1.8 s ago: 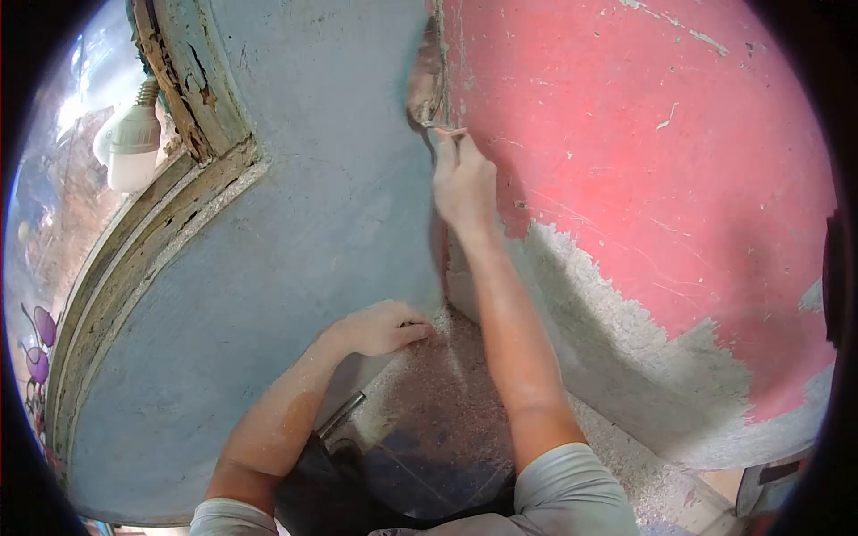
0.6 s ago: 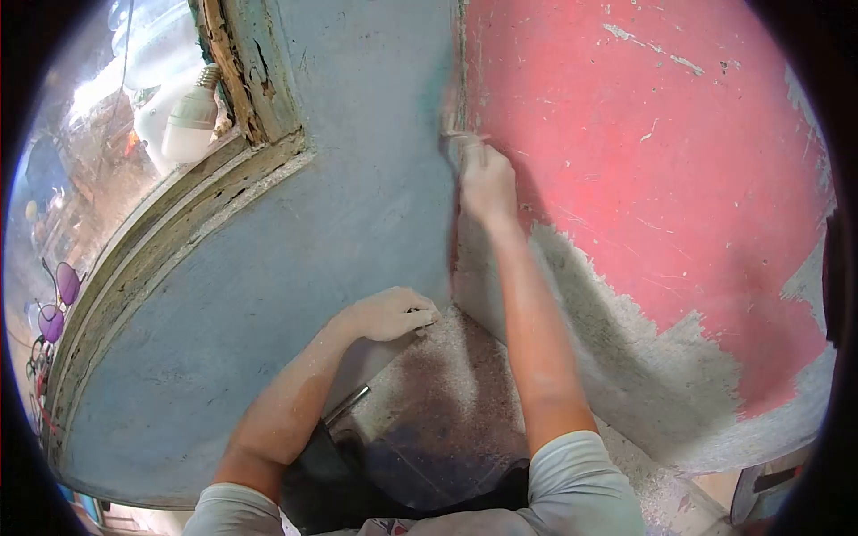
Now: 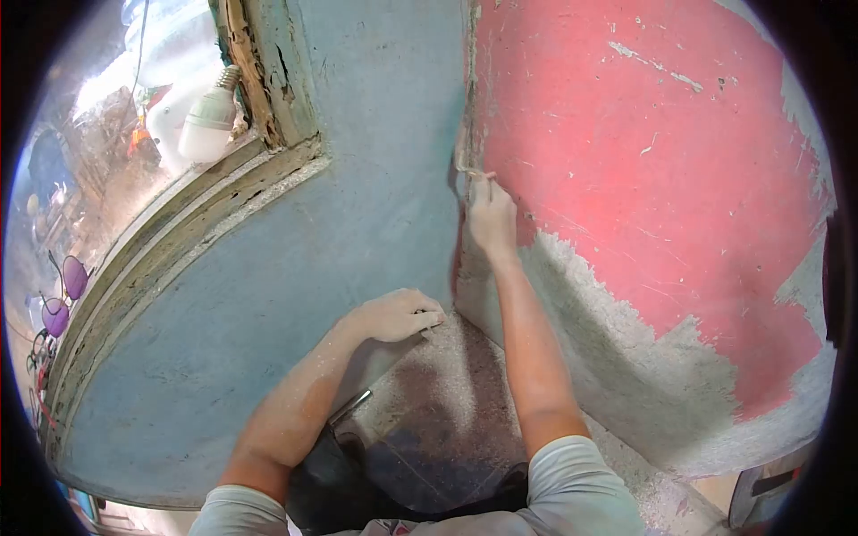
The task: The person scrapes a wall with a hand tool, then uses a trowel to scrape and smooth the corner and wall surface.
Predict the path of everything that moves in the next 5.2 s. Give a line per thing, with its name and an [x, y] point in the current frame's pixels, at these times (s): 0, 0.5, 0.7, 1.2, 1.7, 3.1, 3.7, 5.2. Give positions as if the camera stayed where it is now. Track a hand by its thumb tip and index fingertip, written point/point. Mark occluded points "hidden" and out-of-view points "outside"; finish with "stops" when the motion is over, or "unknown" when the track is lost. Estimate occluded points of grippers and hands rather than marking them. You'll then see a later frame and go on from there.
metal trowel with orange and black handle: [463, 163] [431, 89] [449, 61] [438, 16] [504, 116] [481, 227] [466, 235] [455, 211]
left hand: [440, 316]/[437, 326] [463, 317]/[463, 323] [464, 320]/[466, 327] [497, 261]/[499, 276] [472, 212]/[485, 231] [467, 227]/[491, 252] [459, 250]/[469, 275] [445, 233]/[448, 253]
right hand: [480, 174]/[474, 179] [464, 92]/[460, 109] [476, 62]/[471, 94] [480, 11]/[481, 41] [520, 133]/[503, 142] [495, 186]/[499, 176] [482, 196]/[498, 207] [478, 165]/[485, 179]

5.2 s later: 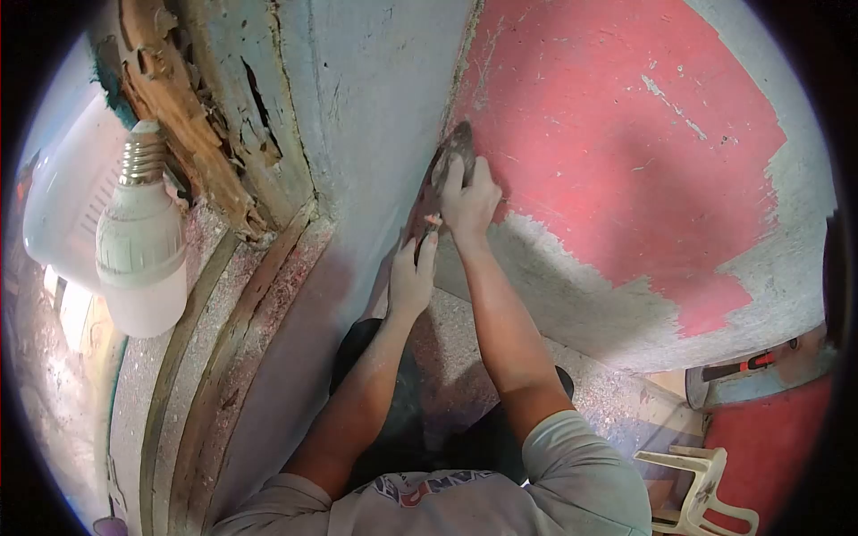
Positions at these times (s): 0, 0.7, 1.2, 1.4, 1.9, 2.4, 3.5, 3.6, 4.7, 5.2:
metal trowel with orange and black handle: [434, 210] [429, 192] [434, 220] [443, 244] [481, 230] [482, 216] [479, 235] [484, 230] [491, 221] [477, 255]
left hand: [429, 237]/[428, 250] [422, 226]/[422, 251] [442, 255]/[438, 254] [442, 259]/[456, 293] [474, 243]/[503, 275] [478, 232]/[504, 266] [471, 237]/[501, 271] [472, 237]/[504, 272] [480, 232]/[509, 270] [470, 258]/[497, 288]
right hand: [459, 160]/[464, 173] [454, 145]/[457, 157] [452, 170]/[460, 180] [458, 186]/[464, 191] [478, 167]/[481, 170] [474, 152]/[483, 156] [475, 161]/[476, 161] [474, 160]/[478, 163] [490, 152]/[489, 153] [467, 192]/[466, 190]

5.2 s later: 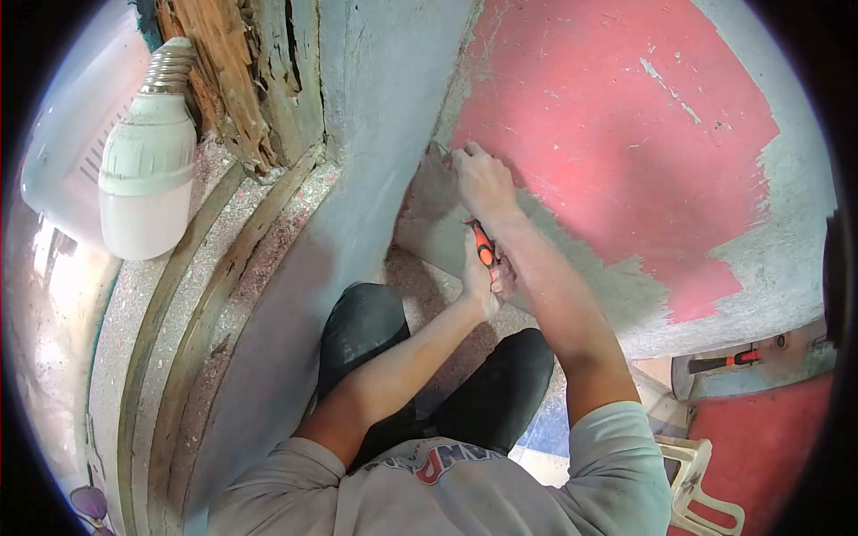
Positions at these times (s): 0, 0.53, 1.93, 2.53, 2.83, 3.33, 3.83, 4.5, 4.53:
metal trowel with orange and black handle: [473, 222] [468, 226] [455, 193] [456, 172] [435, 190] [438, 171] [448, 141] [449, 153] [448, 160]
left hand: [466, 226]/[492, 256] [461, 225]/[487, 255] [463, 219]/[464, 227] [445, 182]/[447, 193] [436, 204]/[427, 219] [431, 182]/[411, 191] [444, 155]/[418, 175] [449, 172]/[444, 183] [450, 184]/[447, 191]
right hand: [465, 161]/[464, 159] [462, 161]/[462, 157] [475, 147]/[475, 144] [468, 158]/[469, 128] [447, 159]/[425, 165] [460, 139]/[444, 136] [476, 113]/[456, 110] [470, 118]/[458, 112] [468, 124]/[460, 116]

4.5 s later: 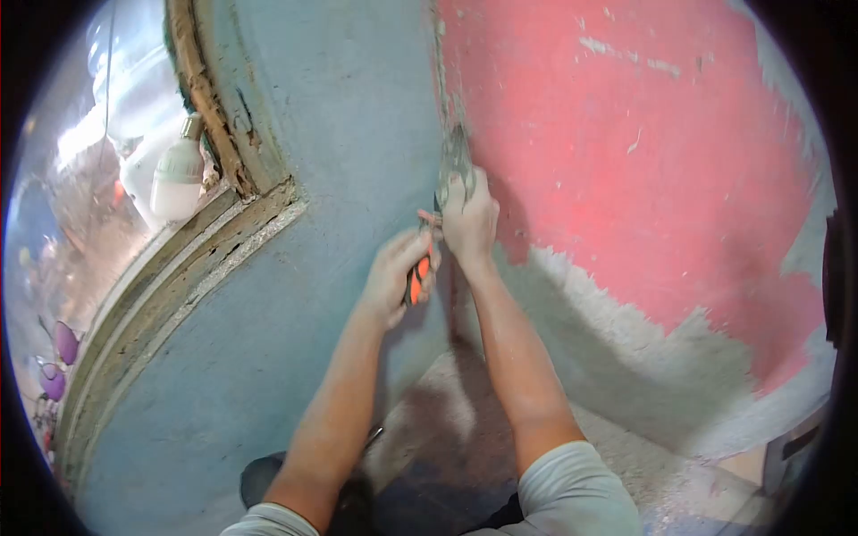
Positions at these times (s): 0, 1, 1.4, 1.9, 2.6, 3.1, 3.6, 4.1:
metal trowel with orange and black handle: [438, 213] [440, 212] [438, 211] [429, 180] [435, 184] [434, 190] [441, 232] [438, 208]
left hand: [428, 230]/[436, 242] [436, 250]/[433, 221] [431, 253]/[432, 227] [423, 225]/[426, 201] [429, 230]/[433, 205] [430, 235]/[433, 212] [440, 266]/[440, 243] [434, 249]/[437, 228]
right hand: [457, 176]/[457, 174] [458, 171]/[473, 155] [456, 174]/[467, 161] [449, 149]/[462, 134] [452, 155]/[465, 142] [452, 159]/[464, 144] [457, 194]/[468, 179] [455, 175]/[467, 161]

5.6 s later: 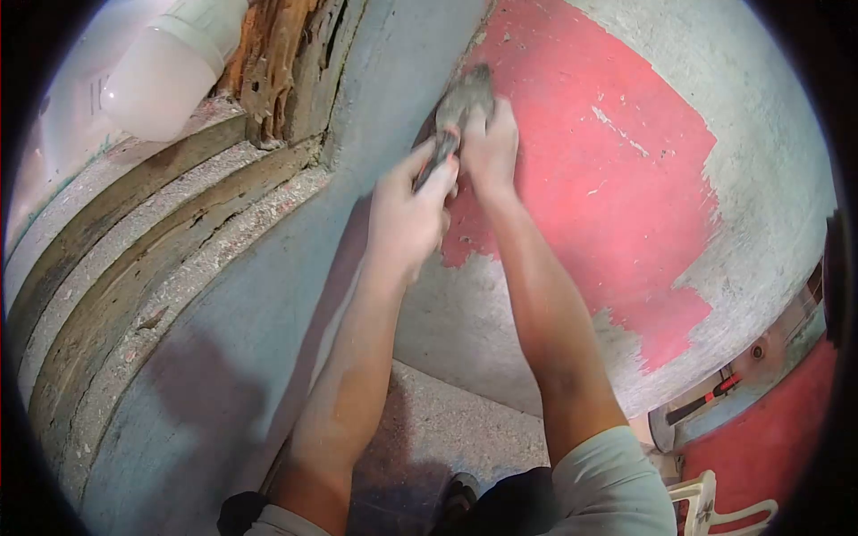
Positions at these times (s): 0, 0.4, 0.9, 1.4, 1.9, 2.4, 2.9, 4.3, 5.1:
metal trowel with orange and black handle: [449, 127] [454, 120] [459, 97] [452, 132] [427, 208] [478, 256] [496, 327] [446, 139] [457, 107]
left hand: [449, 166]/[449, 151] [457, 165]/[449, 140] [467, 125]/[440, 98] [462, 153]/[431, 122] [432, 235]/[407, 212] [455, 285]/[460, 307] [516, 377]/[506, 378] [450, 174]/[432, 139] [464, 146]/[441, 108]
right hand: [475, 110]/[479, 104] [481, 109]/[486, 97] [481, 85]/[465, 68] [475, 111]/[459, 90] [450, 182]/[456, 156] [500, 235]/[461, 214] [501, 304]/[491, 306] [465, 106]/[455, 114] [478, 77]/[467, 85]

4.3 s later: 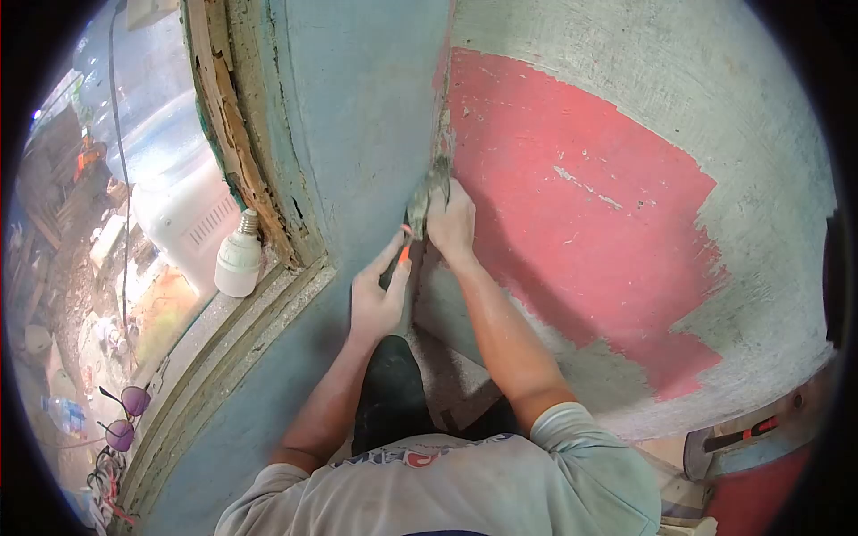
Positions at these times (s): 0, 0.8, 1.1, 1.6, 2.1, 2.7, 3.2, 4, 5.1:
metal trowel with orange and black handle: [416, 225] [419, 201] [415, 222] [417, 208] [416, 210] [419, 208] [420, 225] [420, 210] [423, 188]
left hand: [404, 263]/[399, 233] [410, 245]/[400, 212] [403, 264]/[397, 235] [406, 251]/[399, 219] [402, 250]/[396, 220] [404, 248]/[396, 221] [405, 253]/[399, 228] [404, 248]/[398, 218] [407, 223]/[398, 194]
right hand: [438, 186]/[438, 187] [442, 161]/[442, 163] [439, 183]/[439, 185] [442, 165]/[440, 163] [440, 171]/[438, 173] [441, 166]/[443, 167] [442, 179]/[446, 179] [444, 159]/[440, 159] [450, 138]/[452, 140]

